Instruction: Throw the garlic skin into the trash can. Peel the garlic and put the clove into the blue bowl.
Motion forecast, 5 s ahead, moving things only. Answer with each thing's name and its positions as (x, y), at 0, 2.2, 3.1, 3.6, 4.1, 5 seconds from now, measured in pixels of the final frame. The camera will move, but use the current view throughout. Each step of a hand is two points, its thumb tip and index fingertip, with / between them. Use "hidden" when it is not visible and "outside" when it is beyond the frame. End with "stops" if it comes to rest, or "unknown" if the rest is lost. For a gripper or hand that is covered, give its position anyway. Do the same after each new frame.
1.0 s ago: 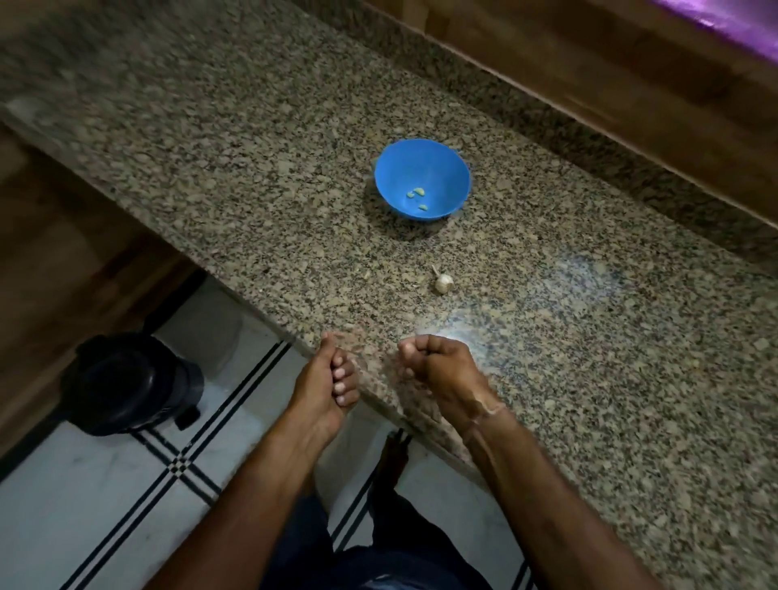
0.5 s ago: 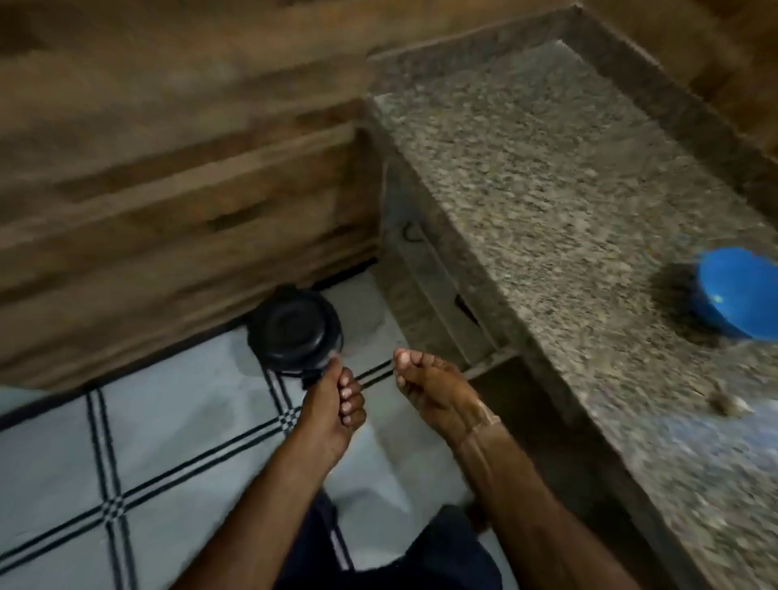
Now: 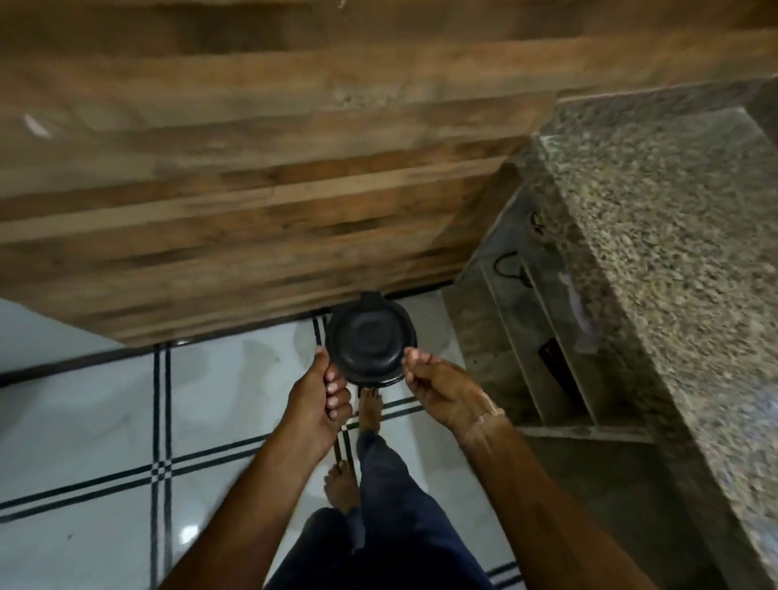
left hand: (322, 348)/(330, 379) (629, 447)/(626, 411) outside outside outside outside
right hand: (408, 360)/(404, 353) (683, 470)/(659, 436) outside outside outside outside

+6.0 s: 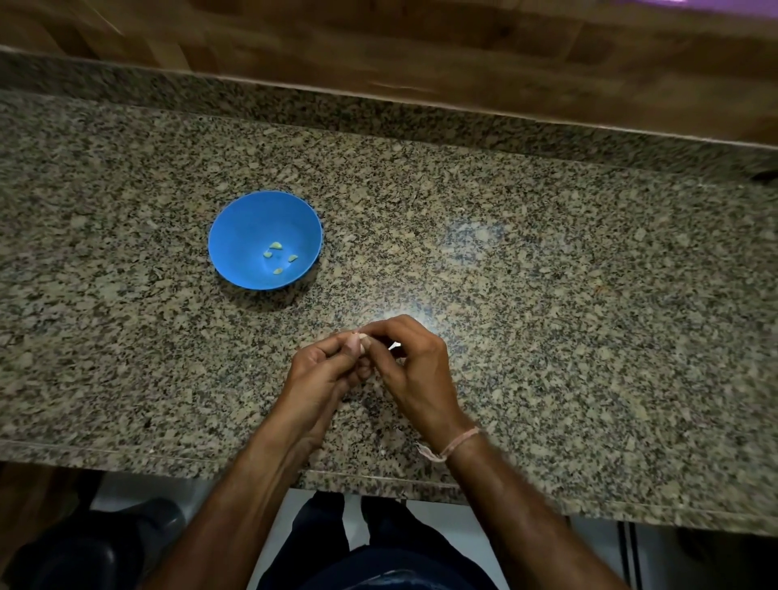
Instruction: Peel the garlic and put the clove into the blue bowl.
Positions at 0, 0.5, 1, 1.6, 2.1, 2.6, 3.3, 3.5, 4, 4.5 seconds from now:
garlic bulb: (361, 342) (332, 330) (338, 336) stops
left hand: (362, 338)/(375, 335) (343, 349)/(321, 313) (355, 377)/(345, 364) (372, 374)/(374, 368) (376, 371)/(380, 373) (375, 370)/(378, 374) (374, 368)/(370, 365) (371, 372)/(368, 370) (370, 379)/(368, 382) (368, 365)/(372, 364)
right hand: (367, 338)/(366, 331) (391, 382)/(382, 384) (381, 377)/(381, 379) (385, 376)/(384, 371) (388, 374)/(385, 368) (395, 368)/(389, 360) (384, 375)/(382, 370) (384, 378)/(382, 372) (391, 374)/(386, 368) (388, 369)/(385, 372)

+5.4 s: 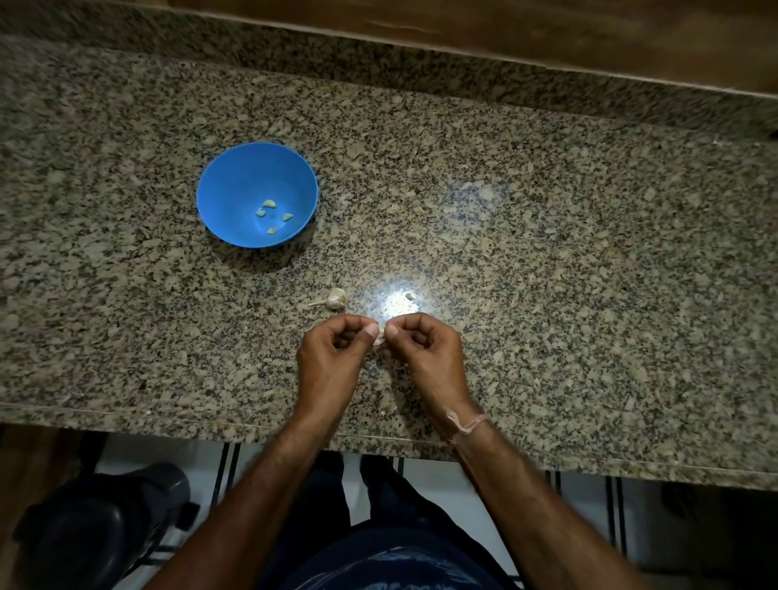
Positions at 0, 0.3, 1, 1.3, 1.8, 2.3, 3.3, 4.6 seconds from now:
left hand: (371, 326)/(371, 322) (378, 330)/(378, 327) (370, 315)/(377, 325) (363, 328)/(369, 317) (372, 337)/(372, 330) (372, 339)/(373, 333) (363, 337)/(367, 332) (363, 330)/(376, 350)
right hand: (389, 331)/(390, 328) (391, 335)/(392, 327) (385, 343)/(385, 328) (389, 342)/(390, 331) (378, 340)/(383, 333) (375, 344)/(383, 339) (383, 342)/(381, 343) (383, 337)/(382, 338)

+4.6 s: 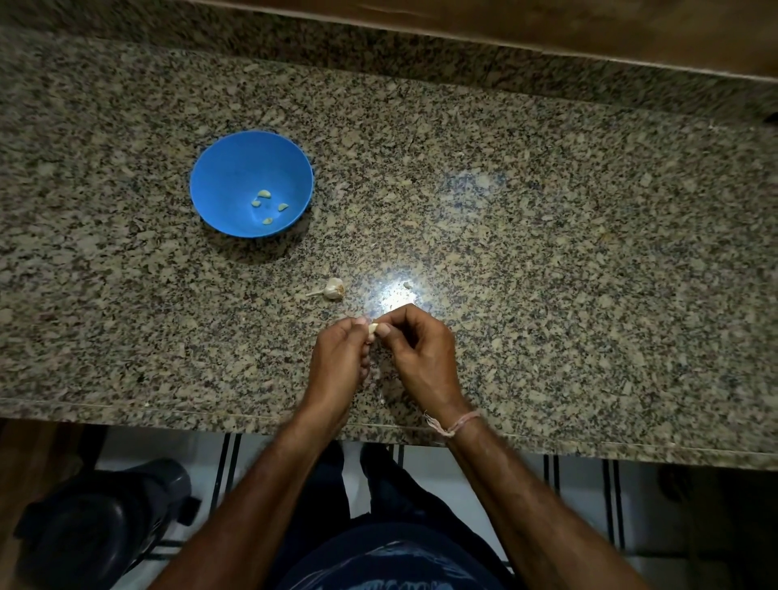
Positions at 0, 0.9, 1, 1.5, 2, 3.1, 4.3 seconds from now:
left hand: (361, 319)/(374, 338) (371, 322)/(373, 313) (374, 323)/(373, 318) (371, 314)/(374, 319) (360, 323)/(366, 310) (370, 319)/(376, 323) (365, 326)/(369, 327)
right hand: (381, 325)/(380, 326) (383, 310)/(374, 332) (385, 309)/(374, 332) (379, 315)/(376, 333) (388, 329)/(388, 321) (382, 323)/(381, 319) (407, 307)/(412, 268)

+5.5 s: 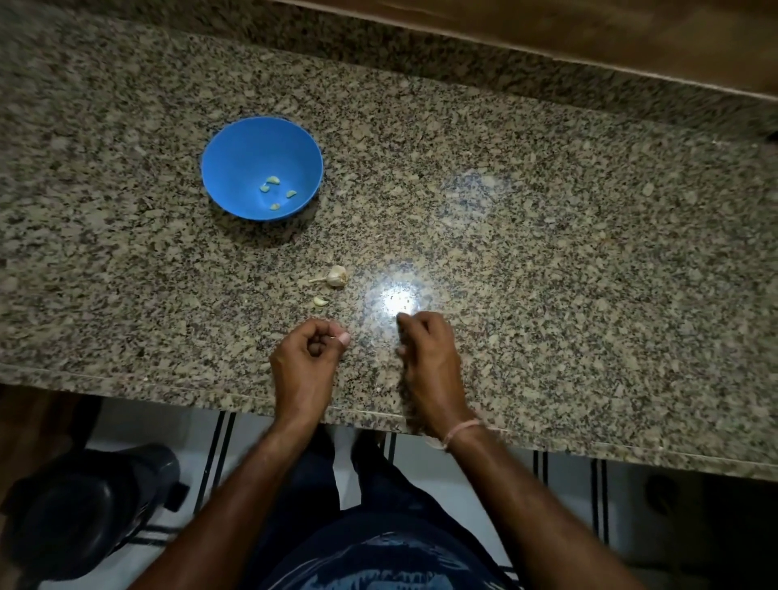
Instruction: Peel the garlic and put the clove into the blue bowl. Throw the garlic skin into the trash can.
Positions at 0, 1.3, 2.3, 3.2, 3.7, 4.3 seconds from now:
garlic skin scraps: (338, 338) (315, 357) outside hidden hidden hidden
left hand: (344, 336)/(341, 335) (316, 355)/(312, 358) outside (68, 546)/(59, 548) (44, 521)/(51, 512) (10, 548)/(41, 531)
right hand: (410, 349)/(403, 322) (361, 353)/(352, 358) outside (83, 513)/(91, 515) (71, 497)/(57, 478) (33, 538)/(46, 535)

